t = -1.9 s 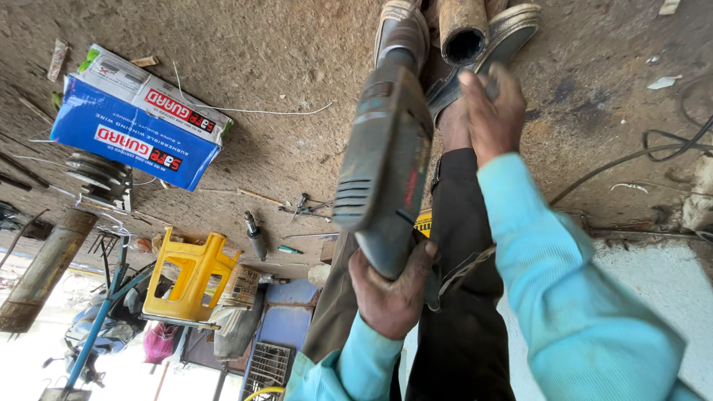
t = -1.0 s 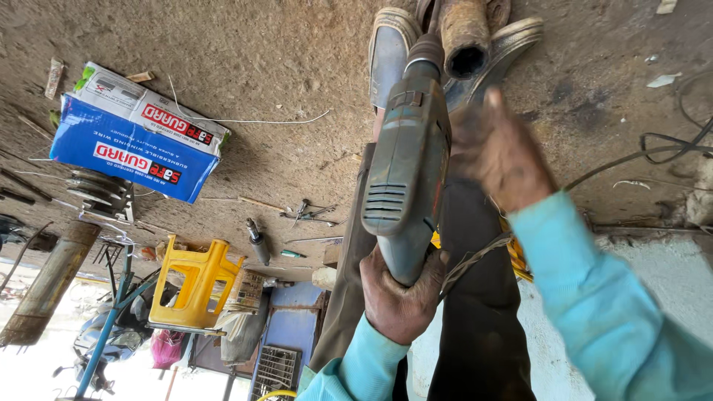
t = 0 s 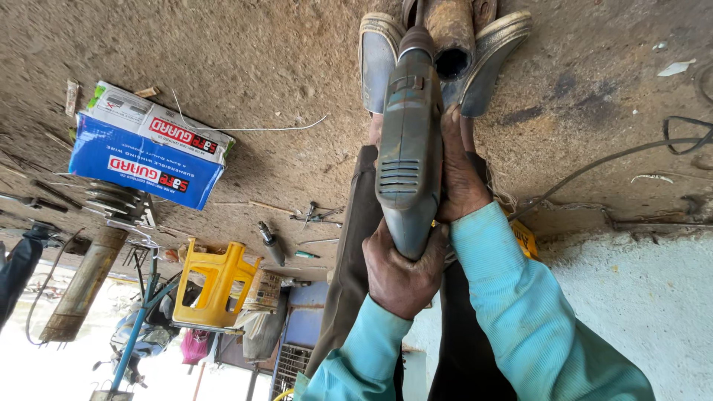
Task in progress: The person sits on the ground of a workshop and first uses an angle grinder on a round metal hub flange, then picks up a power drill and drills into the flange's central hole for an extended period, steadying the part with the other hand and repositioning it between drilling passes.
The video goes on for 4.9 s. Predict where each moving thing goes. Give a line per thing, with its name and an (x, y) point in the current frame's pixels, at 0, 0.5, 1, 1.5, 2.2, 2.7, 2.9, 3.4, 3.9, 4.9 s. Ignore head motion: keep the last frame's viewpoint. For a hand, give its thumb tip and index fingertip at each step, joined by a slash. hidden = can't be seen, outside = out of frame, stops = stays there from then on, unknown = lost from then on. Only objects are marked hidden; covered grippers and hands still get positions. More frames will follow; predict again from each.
gray-green corded power drill: (410, 139) (422, 129) (424, 129) (420, 116) (420, 124) (415, 133) (413, 133) (411, 129) (356, 177) (394, 144)
left hand: (446, 231)/(429, 213) (452, 220)/(428, 198) (452, 216)/(412, 184) (448, 208)/(423, 185) (445, 213)/(424, 191) (448, 222)/(426, 199) (443, 224)/(425, 204) (436, 225)/(414, 205) (403, 277)/(392, 272) (430, 238)/(417, 224)
right hand: (459, 114)/(405, 116) (473, 103)/(390, 119) (476, 102)/(391, 116) (473, 96)/(393, 112) (472, 97)/(394, 111) (466, 105)/(394, 122) (464, 105)/(395, 121) (469, 87)/(389, 117) (412, 42)/outside (460, 120)/(420, 100)

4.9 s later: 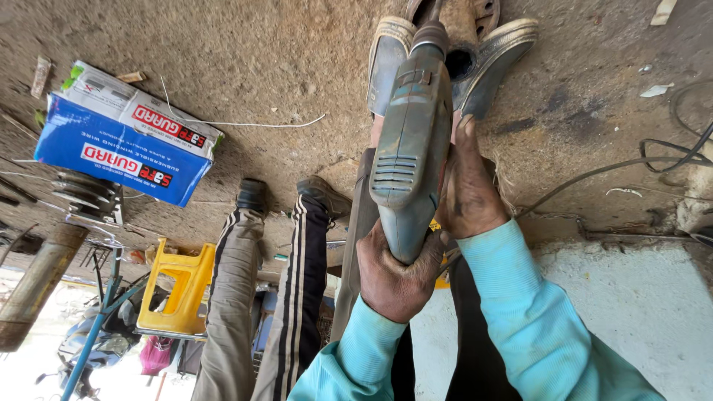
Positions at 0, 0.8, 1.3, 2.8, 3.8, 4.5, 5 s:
gray-green corded power drill: (410, 143) (431, 111) (430, 116) (362, 159) (340, 147) (331, 119) (338, 116)
rusty metal hub flange: (461, 22) (461, 22) (461, 22) (461, 22) (449, 37) (468, 7) outside
left hand: (445, 237)/(431, 223) (459, 201)/(434, 180) (458, 214)/(427, 187) (416, 259)/(404, 245) (390, 224)/(384, 217) (390, 192)/(383, 187) (400, 187)/(394, 185)
right hand: (479, 122)/(433, 102) (478, 105)/(396, 113) (483, 109)/(399, 110) (439, 124)/(422, 131) (437, 49)/(470, 10) (478, 40)/outside outside

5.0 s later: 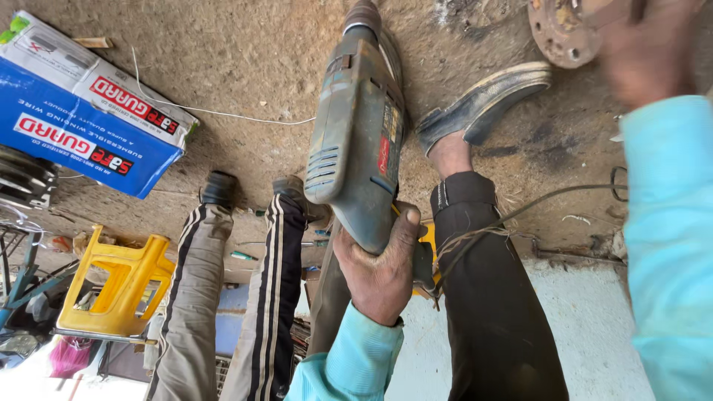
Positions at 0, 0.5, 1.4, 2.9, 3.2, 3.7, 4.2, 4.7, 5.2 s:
gray-green corded power drill: (356, 130) (366, 130) (358, 127) (373, 117) (405, 163) (511, 210) (528, 205) (555, 156) (512, 204)
rusty metal hub flange: (570, 25) (574, 24) (566, 17) hidden (563, 3) stops
left hand: (417, 213)/(405, 207) (422, 209)/(416, 211) (407, 206)/(397, 203) (437, 192)/(425, 184) (472, 262)/(457, 244) (592, 369)/(562, 332) (598, 356)/(578, 344) (617, 296)/(587, 271) (566, 342)/(531, 307)
right hand: (578, 13)/outside outside (588, 13)/outside unknown

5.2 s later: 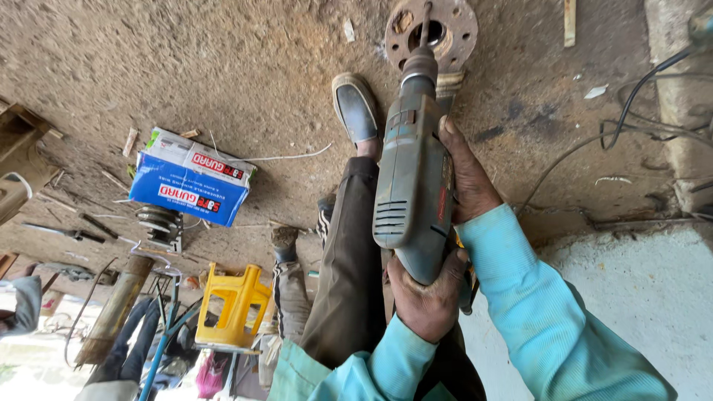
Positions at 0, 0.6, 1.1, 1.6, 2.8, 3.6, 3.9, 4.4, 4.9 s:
gray-green corded power drill: (414, 169) (405, 163) (421, 155) (420, 157) (417, 138) (365, 225) (318, 205) (355, 198) (391, 199)
rusty metal hub flange: (431, 33) (431, 33) (431, 33) (431, 33) (431, 33) (431, 33) (434, 35) (438, 37) (441, 48)
left hand: (464, 253)/(445, 237) (451, 249)/(436, 232) (465, 239)/(454, 235) (461, 252)/(451, 243) (453, 229)/(446, 217) (413, 307)/(384, 277) (366, 276)/(360, 260) (397, 287)/(382, 262) (424, 293)/(409, 268)
right hand: (450, 121)/(415, 123) (443, 119)/(416, 118) (457, 107)/(422, 107) (461, 115)/(423, 114) (464, 86)/(410, 97) (466, 33)/(475, 40) unknown

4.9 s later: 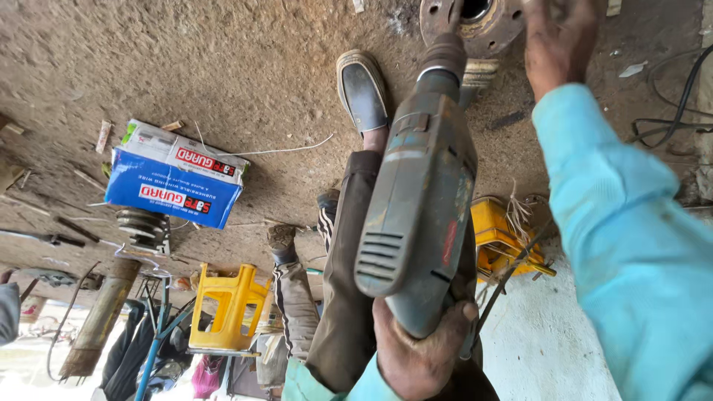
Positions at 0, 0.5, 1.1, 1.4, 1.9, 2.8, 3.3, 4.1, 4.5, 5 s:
gray-green corded power drill: (420, 196) (459, 178) (465, 157) (474, 151) (471, 105) (478, 144) (521, 140) (510, 101) (472, 173) (370, 204)
rusty metal hub flange: (474, 13) outside outside outside outside outside outside outside outside (480, 8)
left hand: (468, 309)/(443, 277) (506, 288)/(483, 268) (527, 269)/(503, 255) (535, 261)/(511, 249) (532, 210)/(511, 213) (529, 258)/(505, 238) (552, 260)/(505, 215) (552, 214)/(512, 182) (530, 284)/(508, 267) (437, 305)/(413, 284)
right hand: outside (524, 98)/(434, 109) (516, 83)/(440, 90) (521, 76)/(444, 84) (520, 25)/(457, 36) (543, 65)/(450, 74) (580, 80)/(463, 87) (570, 27)/(466, 42) (532, 95)/(451, 104) unknown

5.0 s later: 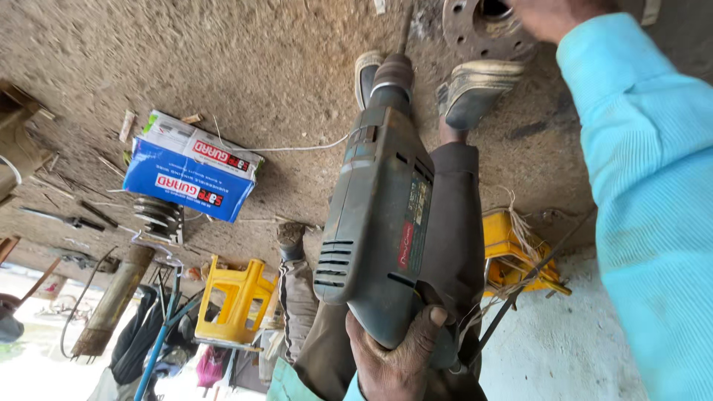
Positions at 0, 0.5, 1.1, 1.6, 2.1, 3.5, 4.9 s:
gray-green corded power drill: (379, 206) (417, 207) (461, 185) (474, 168) (493, 121) (470, 163) (500, 165)
rusty metal hub flange: (505, 12) (503, 20) (517, 2) stops
left hand: (441, 315)/(417, 292) (471, 328)/(422, 282) (512, 308)/(494, 302) (526, 286)/(510, 291) (545, 236)/(521, 208) (521, 287)/(496, 280) (544, 281)/(523, 260)

